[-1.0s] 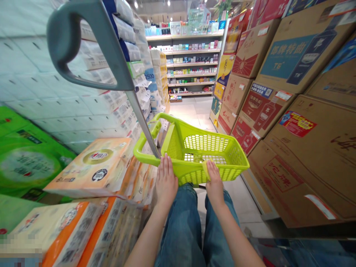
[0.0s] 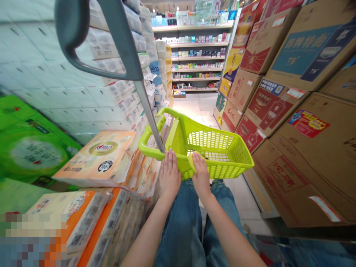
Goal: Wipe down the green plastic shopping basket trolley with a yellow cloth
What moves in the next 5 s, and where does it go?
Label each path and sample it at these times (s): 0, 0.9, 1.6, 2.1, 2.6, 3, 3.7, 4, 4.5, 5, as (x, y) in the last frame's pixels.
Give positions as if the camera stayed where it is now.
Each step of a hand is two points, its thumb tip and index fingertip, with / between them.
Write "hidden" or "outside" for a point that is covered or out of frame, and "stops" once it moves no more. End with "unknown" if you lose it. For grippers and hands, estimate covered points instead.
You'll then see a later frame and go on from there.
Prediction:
yellow cloth: (192, 162) (188, 160) (209, 165) (191, 160) (189, 161) (190, 161) (181, 160) (206, 163) (178, 158) (208, 164)
right hand: (198, 174)/(192, 153) (194, 173)/(187, 152) (213, 177)/(208, 157) (199, 174)/(191, 154) (196, 173)/(189, 153) (199, 174)/(190, 154) (188, 171)/(178, 152) (212, 176)/(205, 157) (186, 170)/(177, 151) (214, 178)/(208, 158)

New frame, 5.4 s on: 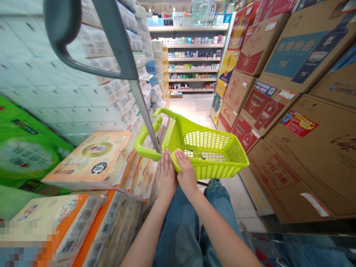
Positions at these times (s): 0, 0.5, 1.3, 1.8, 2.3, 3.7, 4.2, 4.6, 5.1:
yellow cloth: (176, 159) (207, 164) (207, 165) (177, 160) (205, 164) (188, 161) (186, 161) (195, 162) (176, 160)
right hand: (183, 171)/(174, 151) (212, 177)/(206, 157) (212, 178)/(206, 158) (185, 171)/(175, 152) (209, 177)/(204, 157) (197, 174)/(188, 155) (193, 174)/(186, 154) (202, 176)/(194, 156) (186, 172)/(177, 153)

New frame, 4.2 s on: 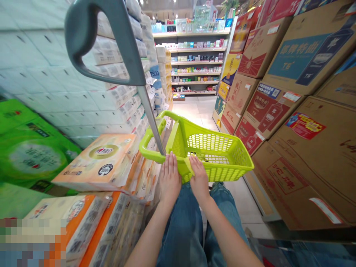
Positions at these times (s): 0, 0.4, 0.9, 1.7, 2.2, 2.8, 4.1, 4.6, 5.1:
yellow cloth: (190, 163) (198, 164) (179, 163) (188, 162) (208, 166) (181, 162) (206, 166) (242, 168) (218, 167)
left hand: (176, 172)/(174, 155) (177, 173)/(174, 155) (176, 171)/(175, 155) (176, 172)/(174, 155) (177, 173)/(174, 155) (176, 172)/(175, 155) (185, 170)/(184, 153) (213, 176)/(216, 162) (211, 178)/(215, 162)
right hand: (197, 176)/(189, 156) (206, 178)/(198, 159) (190, 174)/(180, 155) (196, 175)/(187, 156) (214, 179)/(206, 159) (189, 174)/(180, 154) (214, 180)/(206, 160) (246, 182)/(242, 163) (226, 180)/(220, 160)

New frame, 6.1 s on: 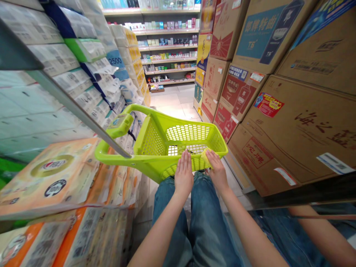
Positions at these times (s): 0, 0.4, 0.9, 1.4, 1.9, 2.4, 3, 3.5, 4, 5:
yellow cloth: (206, 156) (215, 155) (217, 155) (193, 159) (223, 154) (206, 157) (192, 160) (225, 155) (193, 160) (202, 159)
right hand: (213, 168)/(205, 151) (217, 166)/(215, 148) (221, 167)/(216, 150) (201, 170)/(193, 151) (226, 166)/(222, 149) (214, 169)/(206, 152) (200, 172)/(194, 153) (228, 168)/(225, 150) (200, 170)/(192, 153) (210, 171)/(201, 154)

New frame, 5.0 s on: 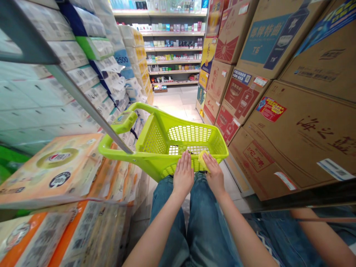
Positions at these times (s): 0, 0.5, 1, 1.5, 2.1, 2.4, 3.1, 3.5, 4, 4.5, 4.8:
yellow cloth: (203, 159) (213, 157) (215, 157) (200, 159) (223, 156) (193, 159) (218, 156) (201, 159) (215, 157) (212, 158) (224, 156)
right hand: (211, 172)/(203, 154) (215, 169)/(212, 151) (221, 170)/(214, 153) (205, 171)/(200, 152) (226, 168)/(223, 151) (201, 170)/(194, 152) (220, 168)/(217, 151) (208, 172)/(200, 153) (218, 168)/(215, 151) (218, 171)/(211, 153) (227, 168)/(224, 151)

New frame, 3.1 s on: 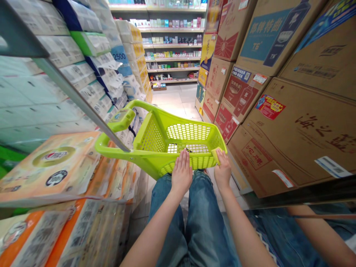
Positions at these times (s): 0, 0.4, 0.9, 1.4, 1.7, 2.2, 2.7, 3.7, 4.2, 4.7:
yellow cloth: (216, 154) (200, 157) (214, 155) (210, 156) (223, 154) (194, 158) (217, 155) (207, 155) (214, 155) (193, 157)
right hand: (219, 166)/(215, 149) (206, 170)/(199, 151) (216, 166)/(214, 149) (216, 169)/(209, 151) (226, 166)/(222, 149) (204, 169)/(194, 152) (219, 167)/(217, 149) (210, 166)/(205, 150) (220, 168)/(213, 151) (201, 167)/(194, 149)

